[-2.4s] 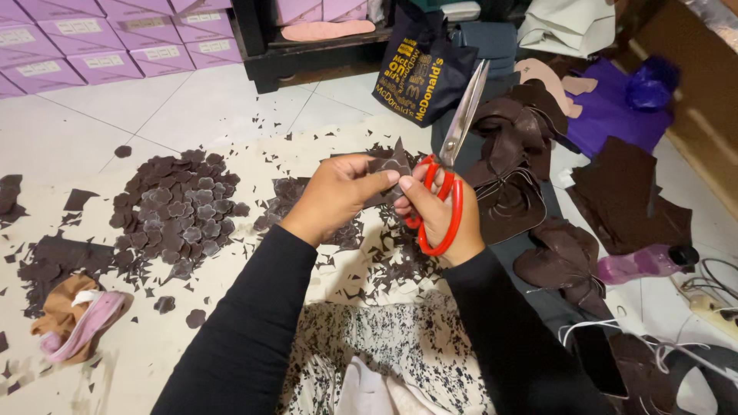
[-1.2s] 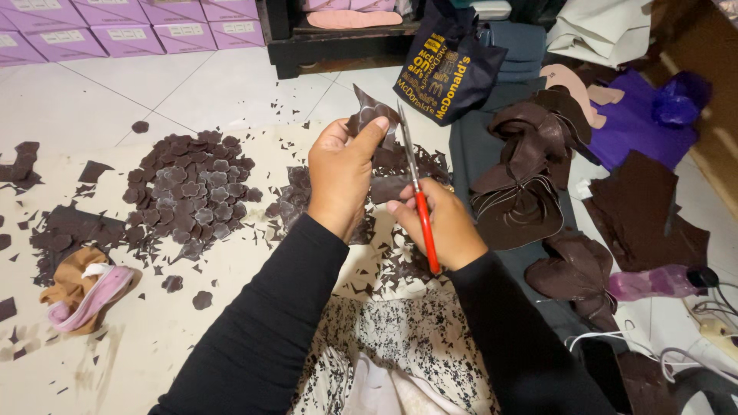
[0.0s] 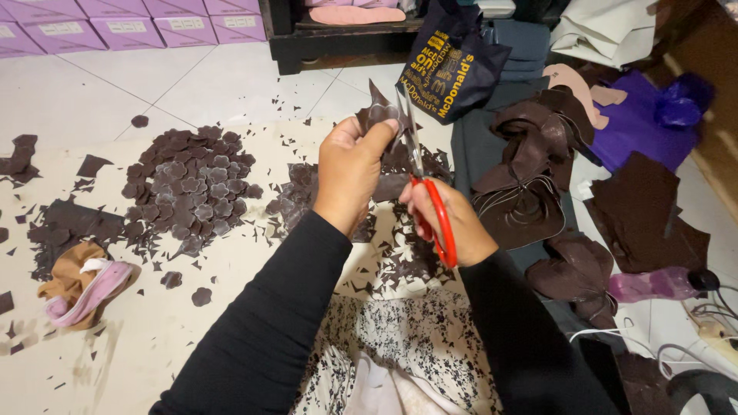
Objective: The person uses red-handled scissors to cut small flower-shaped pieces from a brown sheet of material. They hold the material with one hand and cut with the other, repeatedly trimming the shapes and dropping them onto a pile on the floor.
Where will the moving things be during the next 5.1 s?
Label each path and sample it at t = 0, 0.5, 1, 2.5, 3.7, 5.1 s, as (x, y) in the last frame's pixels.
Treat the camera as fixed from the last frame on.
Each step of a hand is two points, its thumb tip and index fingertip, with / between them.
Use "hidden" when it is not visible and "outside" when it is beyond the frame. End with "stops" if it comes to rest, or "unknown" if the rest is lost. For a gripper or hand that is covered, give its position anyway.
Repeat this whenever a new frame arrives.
red-handled scissors: (419, 173) (418, 174) (418, 175) (424, 181) (432, 172) (509, 150)
small brown piece with flower outline: (381, 116) (381, 114) (381, 114) (382, 116) (401, 118) (437, 158)
left hand: (388, 123)/(390, 123) (392, 123)/(394, 129) (392, 122)/(396, 123) (391, 126)/(395, 127) (406, 127)/(411, 130) (434, 161)/(443, 166)
right hand: (416, 189)/(404, 201) (426, 186)/(402, 203) (424, 185)/(408, 210) (424, 190)/(425, 220) (433, 177)/(426, 212) (462, 160)/(459, 159)

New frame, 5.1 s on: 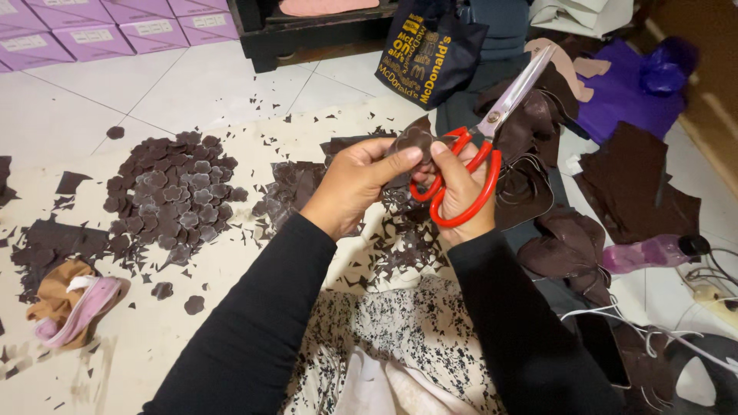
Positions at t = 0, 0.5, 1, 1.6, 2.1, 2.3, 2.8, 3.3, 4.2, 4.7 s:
red-handled scissors: (485, 131) (409, 161) (395, 167) stops
small brown piece with flower outline: (413, 145) (370, 117) (361, 111) (358, 111) (359, 110) (358, 109) (352, 108) (367, 110) (352, 107) (361, 108)
left hand: (408, 149)/(420, 154) (365, 120)/(371, 123) (362, 116)/(363, 121) (363, 115)/(362, 119) (366, 114)/(363, 119) (365, 113)/(363, 118) (360, 113)/(360, 116) (368, 117)/(367, 122) (347, 104)/(356, 112) (360, 109)/(364, 109)
right hand: (440, 146)/(437, 144) (387, 182)/(394, 189) (379, 186)/(383, 196) (392, 175)/(396, 205) (396, 181)/(394, 205) (396, 179)/(397, 207) (392, 178)/(402, 209) (397, 176)/(394, 205) (386, 179)/(394, 212) (390, 172)/(388, 205)

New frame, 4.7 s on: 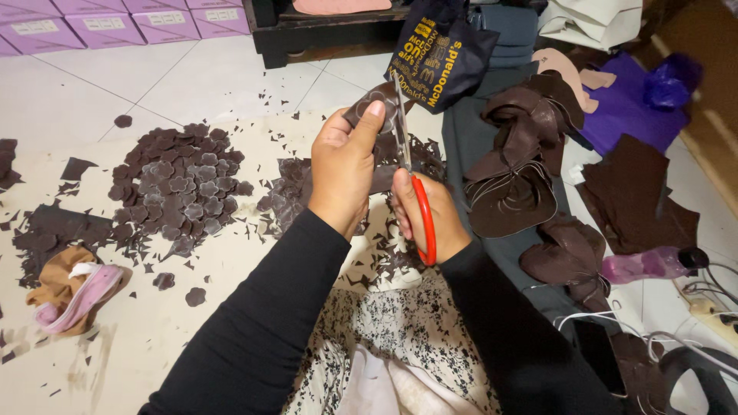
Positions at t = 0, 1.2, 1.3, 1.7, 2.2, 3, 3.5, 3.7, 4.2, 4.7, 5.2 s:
small brown piece with flower outline: (376, 108) (364, 117) (363, 117) (363, 117) (363, 117) (364, 117) (367, 119) (367, 120) (369, 121) (370, 120) (384, 109)
left hand: (375, 109)/(379, 109) (367, 112)/(375, 117) (367, 111)/(373, 117) (368, 111)/(376, 119) (367, 113)/(375, 117) (371, 114)/(377, 117) (373, 117)/(381, 121) (373, 119)/(381, 122) (374, 119)/(382, 121) (376, 118)/(382, 118) (392, 120)/(392, 120)

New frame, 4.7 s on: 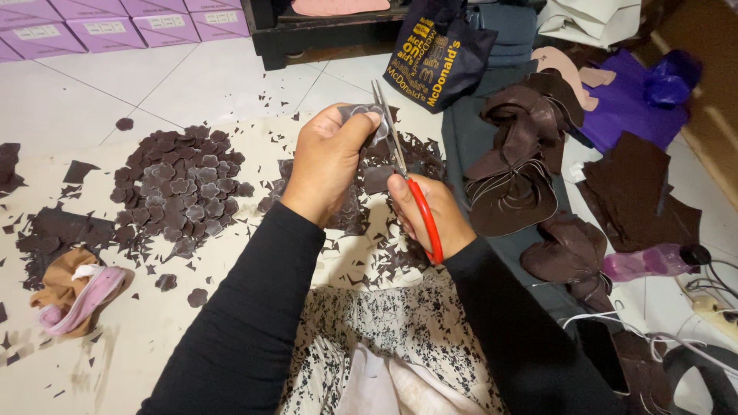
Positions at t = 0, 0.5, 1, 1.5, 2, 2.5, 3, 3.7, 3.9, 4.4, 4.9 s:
small brown piece with flower outline: (367, 119) (381, 108) (371, 113) (368, 111) (361, 110) (368, 106) (362, 119) (369, 115) stops
left hand: (373, 117)/(379, 118) (389, 119)/(389, 119) (377, 118)/(378, 121) (373, 114)/(374, 117) (367, 116)/(370, 119) (374, 115)/(381, 118) (370, 130)/(374, 132) (369, 124)/(365, 135) (369, 122)/(365, 132) stops

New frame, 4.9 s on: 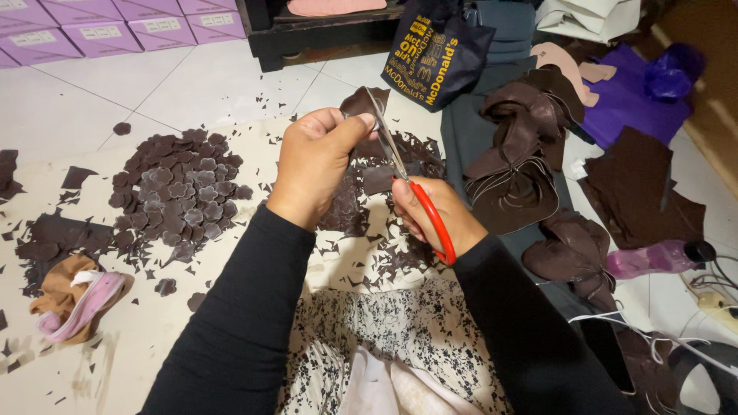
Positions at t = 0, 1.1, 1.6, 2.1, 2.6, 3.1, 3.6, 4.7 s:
left hand: (367, 118)/(362, 134) (373, 124)/(365, 129) (367, 121)/(366, 117) (366, 119)/(369, 122) (361, 117)/(365, 118) (361, 120)/(365, 122) (367, 116)/(374, 121) (368, 117)/(376, 121)

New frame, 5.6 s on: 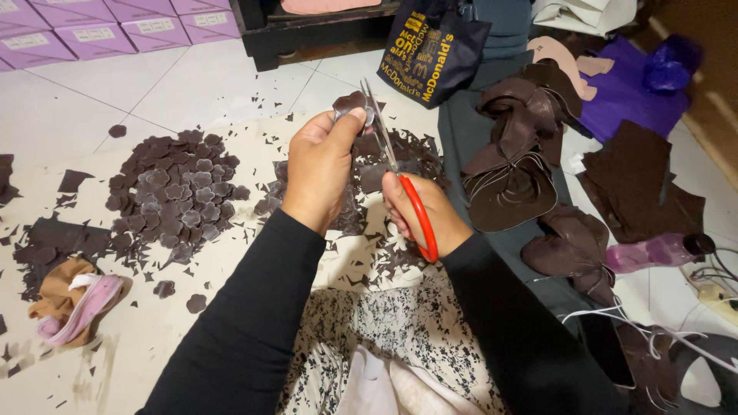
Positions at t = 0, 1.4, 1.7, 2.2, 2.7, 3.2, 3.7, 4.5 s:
red-handled scissors: (394, 168) (397, 177) (398, 174) (399, 169) (403, 164) (414, 165) (429, 145) (462, 139)
small brown piece with flower outline: (354, 110) (347, 118) (354, 121) (368, 127) (372, 120) hidden hidden (380, 169)
left hand: (356, 113)/(368, 112) (354, 122)/(361, 129) (359, 120)/(360, 120) (366, 123)/(364, 124) (370, 116)/(367, 119) (322, 157)/(316, 164) (270, 98)/(275, 103) (345, 109)/(383, 120)
right hand: (390, 175)/(395, 210) (392, 184)/(405, 213) (397, 181)/(401, 211) (402, 178)/(396, 209) (394, 171)/(400, 206) (401, 169)/(420, 194) (412, 148)/(415, 175) (404, 171)/(422, 166)

